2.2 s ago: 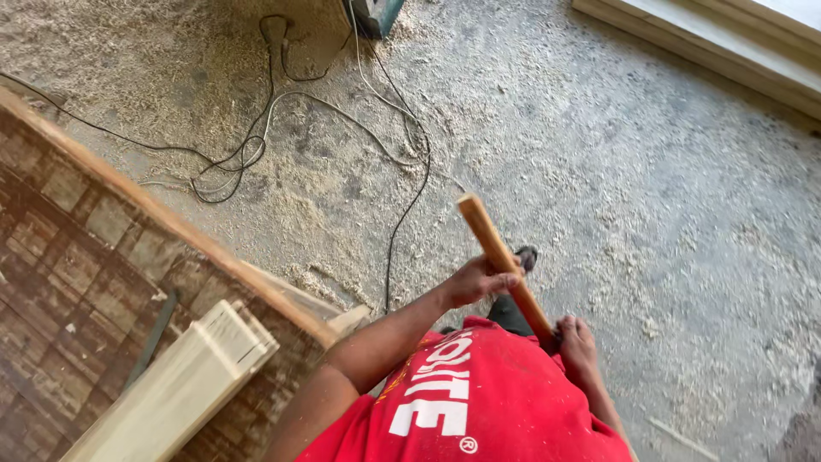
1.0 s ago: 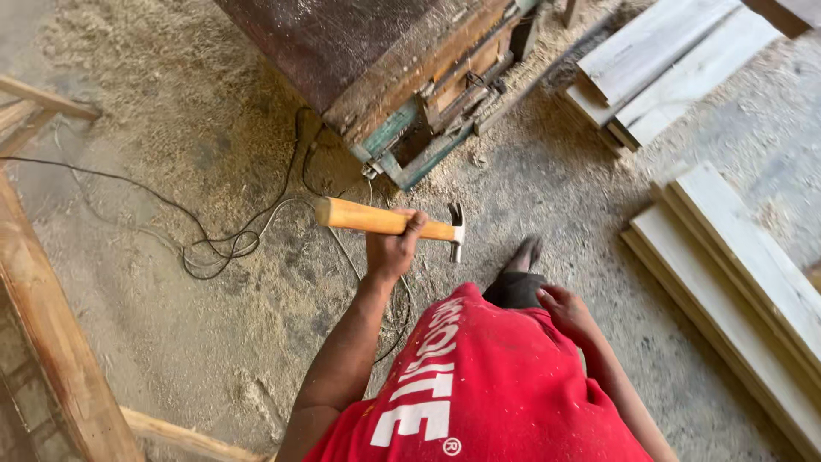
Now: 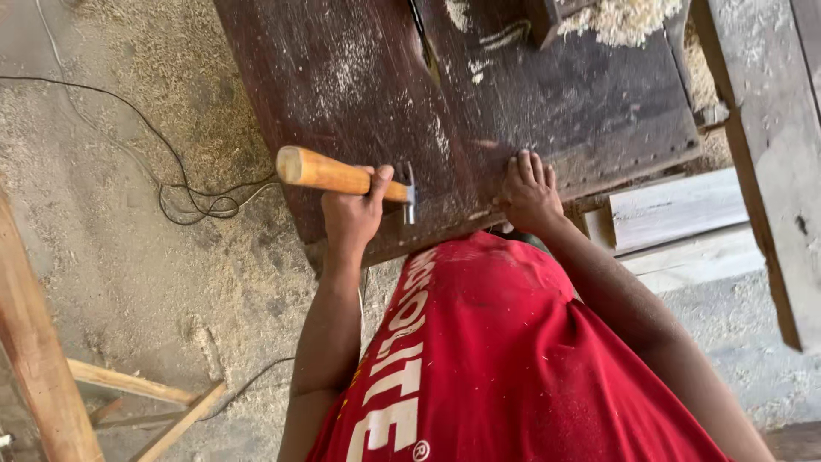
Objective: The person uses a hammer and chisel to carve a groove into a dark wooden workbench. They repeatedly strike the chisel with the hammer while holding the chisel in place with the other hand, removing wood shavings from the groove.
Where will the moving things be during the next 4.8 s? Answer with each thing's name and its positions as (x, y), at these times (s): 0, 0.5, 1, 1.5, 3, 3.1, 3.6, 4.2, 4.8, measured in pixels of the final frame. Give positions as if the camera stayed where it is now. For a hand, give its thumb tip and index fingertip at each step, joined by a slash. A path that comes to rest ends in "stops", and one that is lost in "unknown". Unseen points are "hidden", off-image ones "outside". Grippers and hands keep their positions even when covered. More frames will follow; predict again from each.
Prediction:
claw hammer with wooden handle: (357, 181) (351, 82) (351, 21) outside outside outside outside outside outside
circular saw blade: (417, 19) (417, 19) (417, 19) (417, 19) (417, 19) (417, 19) (417, 19) (417, 19) (407, 36)
left hand: (390, 167)/(381, 175) (383, 48)/(372, 67) unknown
right hand: (483, 189)/(505, 135) (424, 105)/(425, 123) (414, 49)/(396, 66) (414, 37)/(394, 60) (389, 20)/(380, 32) (387, 19)/(381, 32) (410, 49)/(391, 66) (408, 27)/(416, 18) (419, 70)/(416, 44)

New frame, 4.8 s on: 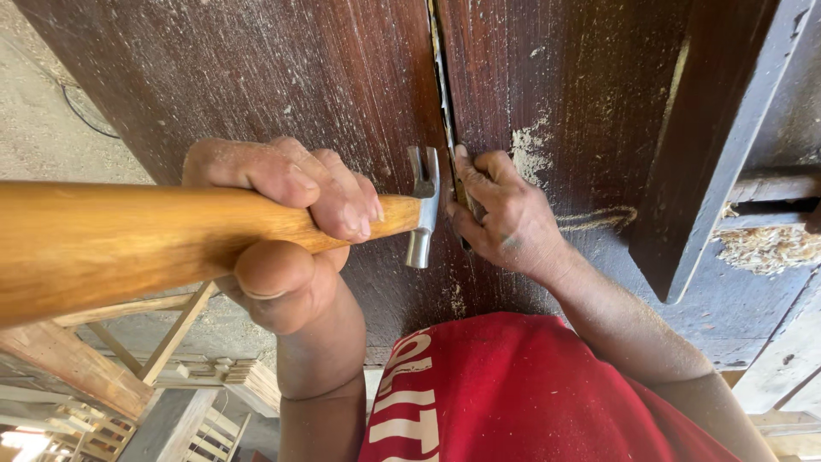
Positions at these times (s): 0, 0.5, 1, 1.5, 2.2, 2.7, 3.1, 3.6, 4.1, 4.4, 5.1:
claw hammer with wooden handle: (282, 223) (305, 143) (298, 112) (331, 116) (377, 154) (427, 136) (339, 108) (238, 174) (289, 121) (297, 102) (415, 136)
circular saw blade: (445, 103) (439, 94) (431, 91) (425, 100) (423, 99) (415, 67) (430, 98) (446, 99) (447, 97) (443, 84) (431, 74)
left hand: (273, 279)/(282, 186) (342, 185)/(337, 114) (363, 108)/(270, 20) (394, 141)/(359, 84) (395, 155)/(368, 103) (449, 133)/(418, 96) (394, 135)/(378, 106) (293, 187)/(289, 148) (347, 148)/(340, 99) (373, 127)/(361, 84) (540, 137)/(474, 122)
right hand: (456, 205)/(460, 155) (476, 203)/(459, 169) (469, 200)/(452, 164) (416, 242)/(457, 163) (414, 229)/(455, 153) (434, 226)/(447, 154) (430, 244)/(451, 139) (433, 258)/(458, 129) (450, 271)/(461, 166) (449, 255)/(460, 170) (433, 210)/(436, 150)

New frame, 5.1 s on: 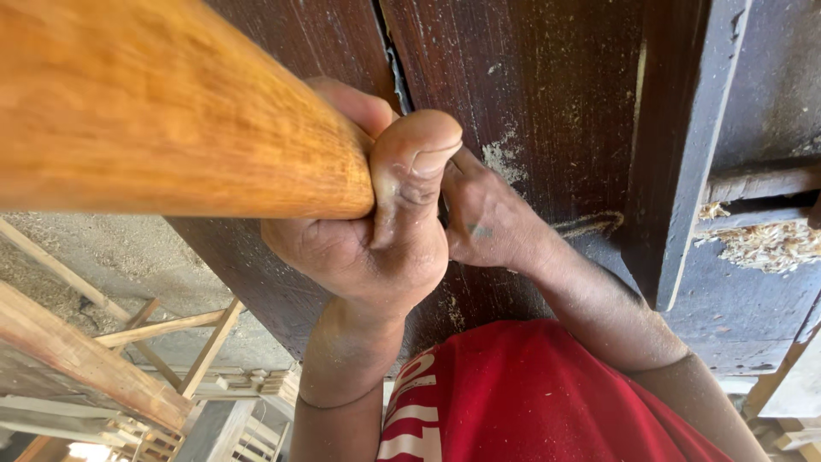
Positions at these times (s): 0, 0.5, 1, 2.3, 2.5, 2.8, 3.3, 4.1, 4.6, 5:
claw hammer with wooden handle: (327, 160) (290, 163) (181, 224) (300, 117) (356, 112) (315, 121) (172, 171) (208, 105) (260, 124) (284, 145)
circular saw blade: (400, 87) (404, 96) (414, 104) hidden hidden hidden (415, 114) (413, 101) (419, 113) (408, 101)
left hand: (442, 152)/(395, 139) (366, 167)/(329, 126) (237, 235)/(222, 196) (437, 119)/(401, 109) (470, 108)/(392, 73) (427, 118)/(398, 96) (219, 161)/(239, 151) (255, 68)/(298, 107) (334, 123)/(343, 92) (380, 143)/(339, 119)
right hand: (414, 221)/(412, 161) (408, 249)/(431, 151) (414, 238)/(433, 106) (416, 217)/(441, 183) (429, 219)/(431, 168) (417, 240)/(437, 167) (415, 245)/(440, 90) (419, 252)/(441, 170) (415, 232)/(440, 174) (412, 239)/(428, 158)

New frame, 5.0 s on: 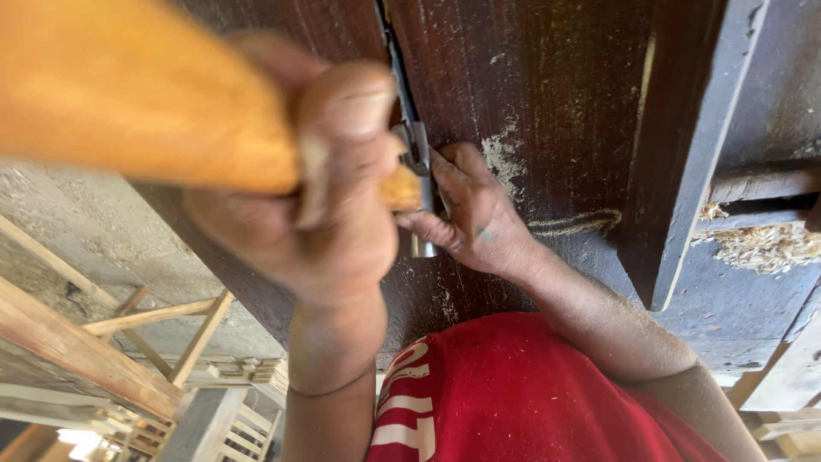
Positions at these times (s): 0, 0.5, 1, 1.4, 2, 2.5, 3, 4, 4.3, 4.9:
claw hammer with wooden handle: (263, 128) (243, 199) (338, 192) (315, 176) (159, 244) (170, 168) (185, 135) (168, 157) (157, 148) (179, 173)
circular saw blade: (402, 87) (397, 89) (395, 91) (394, 80) (413, 101) (414, 101) (411, 88) stops
left hand: (366, 129)/(324, 103) (317, 166)/(285, 147) (410, 163)/(329, 122) (364, 199)/(246, 146) (201, 245)/(197, 209) (228, 156)/(236, 134) (244, 117)/(259, 95) (236, 168)/(245, 129) (223, 142)/(236, 105) (250, 185)/(258, 152)
right hand: (402, 229)/(420, 147) (396, 234)/(419, 142) (402, 235)/(418, 147) (407, 236)/(420, 151) (415, 226)/(429, 101) (434, 259)/(439, 155) (417, 232)/(443, 180) (401, 223)/(430, 144) (402, 222)/(429, 148) (402, 222)/(431, 141)

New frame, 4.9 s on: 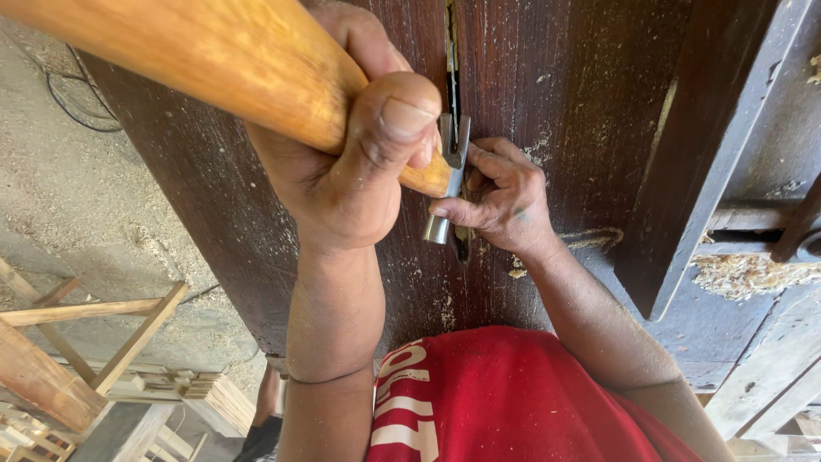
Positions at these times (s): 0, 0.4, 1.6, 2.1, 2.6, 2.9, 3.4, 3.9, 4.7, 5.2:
claw hammer with wooden handle: (327, 103) (398, 75) (436, 41) (361, 94) (252, 198) (263, 195) (296, 239) (354, 135) (373, 73) (320, 77)
circular saw blade: (453, 90) hidden hidden (437, 105) (452, 123) (454, 133) (454, 131) (451, 111) (444, 97) (437, 93)
left hand: (408, 120)/(392, 99) (502, 119)/(475, 85) (545, 32)/(496, 31) (431, 108)/(412, 67) (311, 194)/(293, 179) (317, 188)/(303, 170) (371, 230)/(328, 186) (420, 118)/(412, 104) (438, 42)/(437, 78) (386, 49)/(378, 54)
right hand: (432, 217)/(461, 146) (429, 202)/(450, 148) (411, 219)/(442, 160) (417, 235)/(445, 142) (413, 217)/(454, 88) (427, 268)/(460, 156) (434, 272)/(458, 158) (440, 265)/(452, 171) (440, 229)/(448, 187) (432, 214)/(446, 191)

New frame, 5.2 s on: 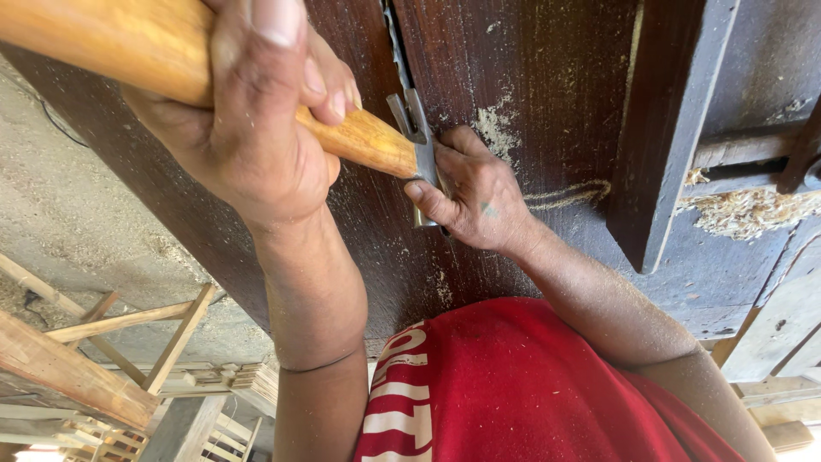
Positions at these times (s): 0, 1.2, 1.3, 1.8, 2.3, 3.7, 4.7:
claw hammer with wooden handle: (212, 62) (242, 184) (283, 255) (239, 237) (226, 106) (212, 226) (221, 186)
circular saw blade: (398, 58) (397, 69) (402, 79) (405, 85) (401, 75) (412, 89) (407, 77)
left hand: (279, 16)/(275, 24) (318, 183)/(282, 146) (360, 253)/(338, 216) (321, 196)/(293, 161) outside (308, 187)/(241, 154) (332, 91)/(168, 19)
right hand: (410, 190)/(427, 163) (448, 110)/(421, 78) (462, 101)/(412, 85) (466, 118)/(420, 99) (445, 140)/(418, 105) (452, 155)/(421, 98) (431, 161)/(421, 121)

